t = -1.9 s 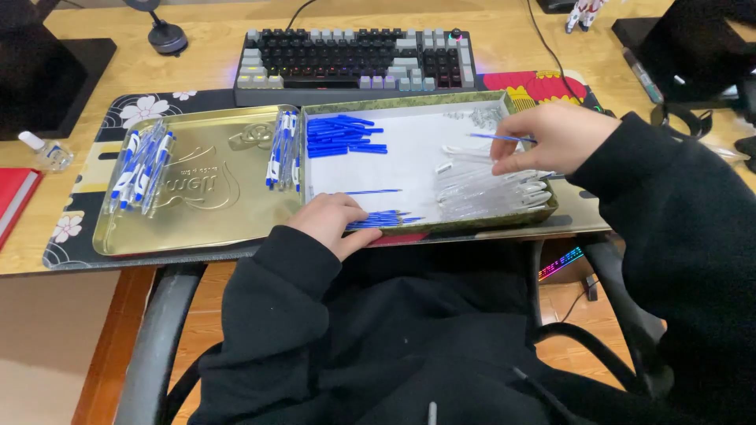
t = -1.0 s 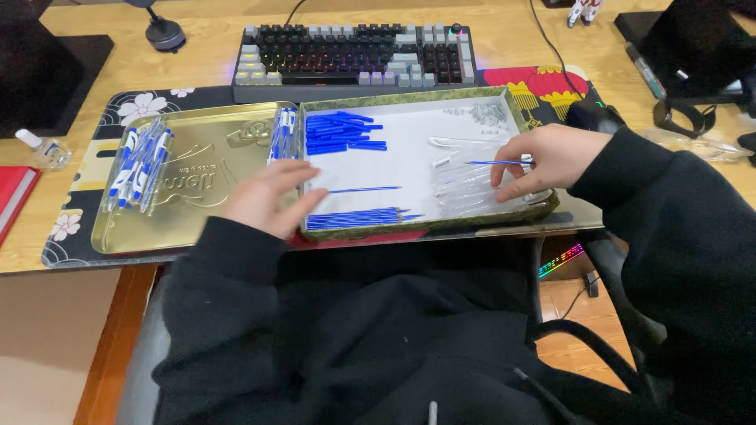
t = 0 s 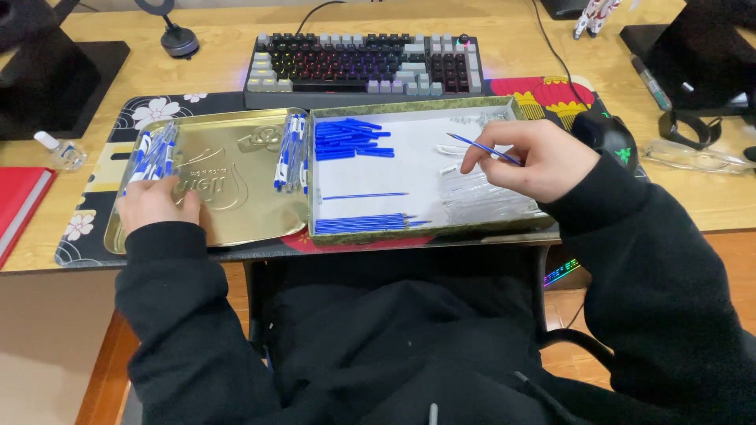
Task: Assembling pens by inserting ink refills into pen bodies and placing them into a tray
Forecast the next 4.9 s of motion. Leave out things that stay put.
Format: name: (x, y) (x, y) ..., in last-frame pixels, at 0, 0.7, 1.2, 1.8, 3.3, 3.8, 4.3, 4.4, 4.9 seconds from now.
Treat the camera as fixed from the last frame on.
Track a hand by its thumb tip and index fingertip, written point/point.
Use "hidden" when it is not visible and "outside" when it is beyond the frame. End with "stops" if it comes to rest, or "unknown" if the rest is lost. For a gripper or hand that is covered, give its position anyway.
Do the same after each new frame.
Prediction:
blue ink refill: (484, 149) (481, 112) (480, 116) (459, 119) (477, 120) (474, 126) (473, 53) (432, 68) (371, 91)
clear pen barrel with white clip: (154, 168) (413, 133) (432, 187) (418, 199) (410, 193) (428, 210) (430, 222) (426, 222) (423, 221)
blue pen plunger: hidden (442, 86) (461, 128) hidden hidden (437, 167) (412, 92) (392, 103) (361, 119)
left hand: (190, 192)/(177, 182) (385, 191)/(384, 151) (421, 205)/(431, 183) (401, 179)/(406, 167) (406, 179)/(392, 157) (435, 198)/(429, 179) (435, 203)/(448, 198) (432, 199)/(447, 195) (428, 199)/(443, 193)
right hand: (485, 161)/(465, 172) (465, 125)/(445, 104) (451, 133)/(446, 131) (451, 132)/(432, 131) (462, 111)/(434, 137) (437, 147)/(424, 152) (427, 81)/(425, 88) (410, 102)/(415, 97) (378, 110)/(383, 117)

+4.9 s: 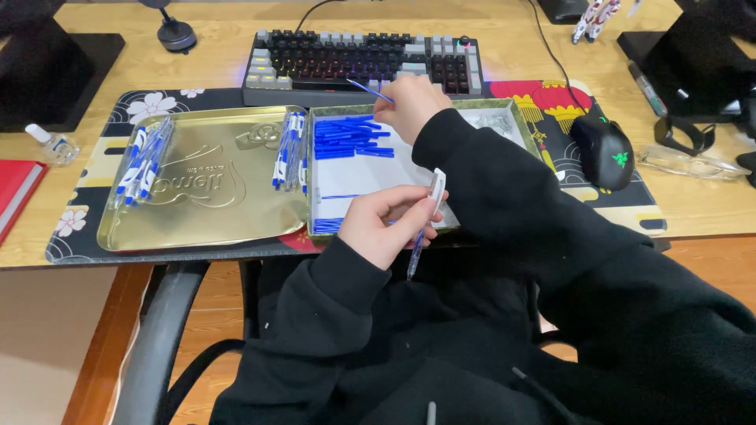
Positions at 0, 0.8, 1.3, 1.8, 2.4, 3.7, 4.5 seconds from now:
blue ink refill: (372, 91) (358, 99) (366, 88) (389, 128) (423, 45) (505, 80) (500, 91)
clear pen barrel with white clip: (425, 224) (424, 224) (406, 210) (350, 161) (383, 79) (508, 84) (503, 91)
blue ink refill: hidden hidden hidden hidden (380, 131) (368, 213) (383, 216)
left hand: (431, 202)/(445, 196) (429, 203)/(436, 193) (402, 185)/(400, 154) (315, 143)/(303, 124) (378, 163)/(384, 161) (346, 207)/(343, 209) (401, 218)/(377, 216)
right hand: (379, 110)/(384, 118) (370, 119)/(367, 120) (378, 109)/(373, 114) (362, 135)/(378, 160) (379, 75)/(369, 79) (499, 98)/(518, 111) (500, 110)/(519, 112)

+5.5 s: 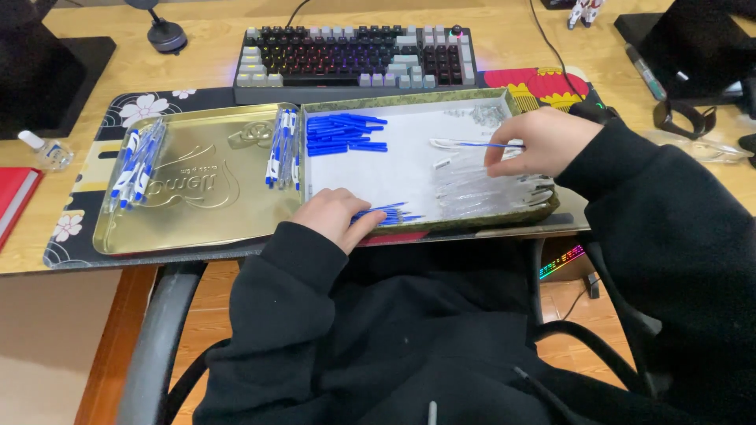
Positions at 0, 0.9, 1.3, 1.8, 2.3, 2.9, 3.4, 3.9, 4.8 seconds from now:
blue ink refill: (487, 145) (487, 147) (491, 132) (470, 139) (462, 145) (456, 149) (546, 55) (515, 94) (450, 167)
clear pen barrel with white clip: hidden hidden hidden hidden (148, 163) (155, 140) (361, 131) (412, 173) (404, 175)
blue pen plunger: hidden hidden hidden hidden hidden (142, 186) (295, 148) hidden hidden
left hand: (381, 213)/(369, 208) (339, 169)/(331, 155) (228, 176)/(198, 168) (205, 179)/(176, 173) (186, 188)/(164, 185) (142, 165)/(146, 173) (322, 146)/(316, 128) (378, 162)/(378, 148) (380, 162)/(383, 146)
right hand: (490, 169)/(491, 162) (488, 152)/(492, 156) (480, 145)/(478, 149) (477, 151)/(456, 151) (471, 159)/(449, 167) (466, 159)/(444, 170) (528, 99)/(487, 68) (496, 89)/(449, 106) (407, 160)/(396, 159)

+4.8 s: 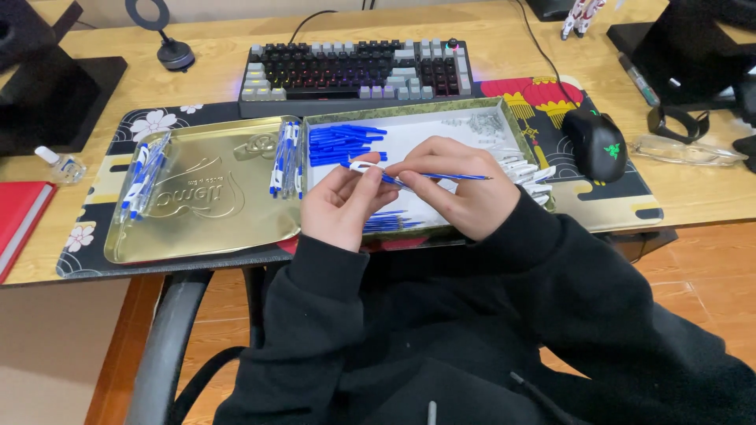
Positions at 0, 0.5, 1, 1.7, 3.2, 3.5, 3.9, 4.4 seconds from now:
blue ink refill: (443, 176) (453, 150) (463, 121) (534, 116) (351, 103) (344, 107) (343, 109) (377, 105)
clear pen barrel with white clip: (399, 184) (401, 191) (387, 203) (412, 199) (397, 230) (399, 230) (398, 230) (346, 186)
blue pen plunger: hidden hidden (395, 146) (431, 161) (356, 125) stops
left hand: (377, 173)/(380, 157) (402, 184)/(391, 160) (406, 183)/(393, 162) (422, 199)/(417, 181) (412, 201)/(413, 193) (411, 201)/(415, 193) (411, 201)/(415, 194) (326, 160)/(316, 147)
right hand: (401, 170)/(391, 169) (415, 157)/(408, 169) (439, 135)/(405, 139) (440, 141)/(433, 141) (367, 123)/(363, 122) (363, 122)/(359, 122) (361, 121)/(363, 121) (349, 128)/(372, 158)

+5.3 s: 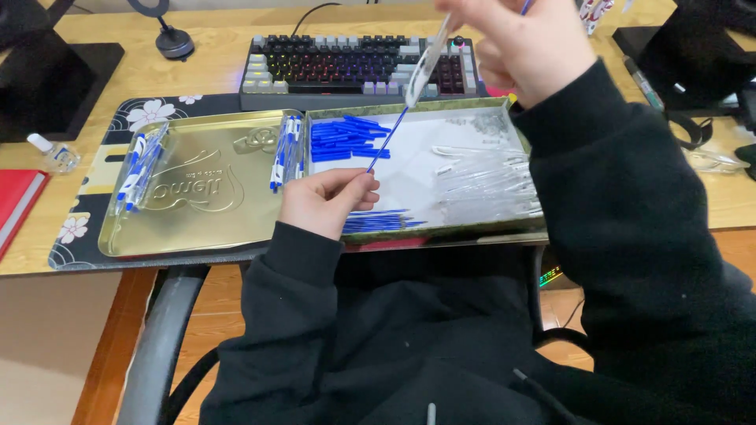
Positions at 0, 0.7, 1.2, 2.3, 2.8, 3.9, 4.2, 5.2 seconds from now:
blue ink refill: (526, 6) (501, 30) (492, 79) (494, 150) (497, 155) (489, 144) (482, 155) (499, 147)
clear pen barrel with white clip: (432, 53) (473, 61) (497, 83) (476, 152) (476, 153) (475, 151) (475, 155) (474, 163)
blue ink refill: (387, 139) (381, 158) (385, 211) (377, 214) stops
left hand: (369, 176)/(374, 176) (356, 182)/(357, 182) (388, 216)/(371, 193) (377, 221)/(367, 220) (377, 219)/(369, 213) (385, 222)/(368, 211) (384, 221)/(367, 209) (337, 183)/(334, 165)
right hand: (454, 3)/(443, 9) (436, 55)/(437, 68) (498, 103)/(515, 102) (492, 172)/(485, 174) (498, 183)/(489, 180) (488, 147)/(488, 152) (487, 157)/(483, 154) (491, 150)/(487, 142)

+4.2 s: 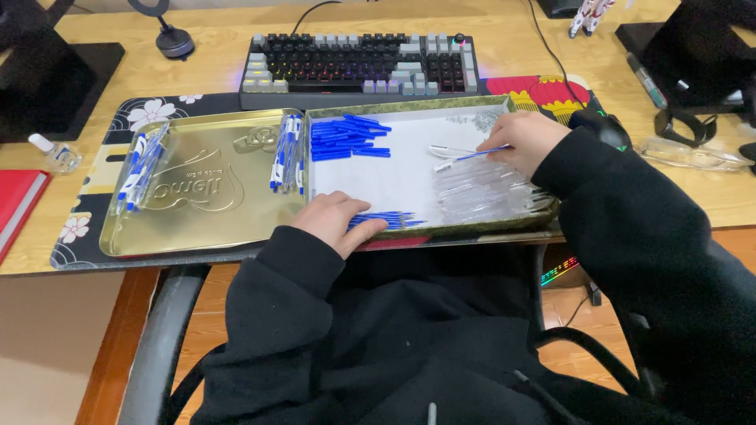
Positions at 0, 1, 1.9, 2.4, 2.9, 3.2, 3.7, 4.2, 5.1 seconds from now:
blue ink refill: (482, 153) (499, 145) (481, 148) (486, 149) (482, 152) (479, 155) (518, 132) (476, 169) (467, 192)
blue and white pen: hidden hidden (148, 174) (169, 163) (181, 166) (179, 177) (283, 151) (390, 205) (401, 190)
left hand: (383, 220)/(367, 208) (336, 182)/(333, 164) (215, 194)/(176, 187) (213, 189)/(177, 184) (179, 196)/(155, 191) (167, 194)/(158, 196) (260, 135)/(262, 127) (387, 164)/(387, 157) (368, 157)/(360, 167)
right hand: (487, 156)/(483, 152) (491, 148)/(487, 141) (462, 150)/(450, 150) (480, 150)/(453, 144) (476, 150)/(453, 148) (474, 152)/(450, 151) (486, 115)/(449, 112) (430, 152)/(408, 170) (406, 173)/(387, 176)

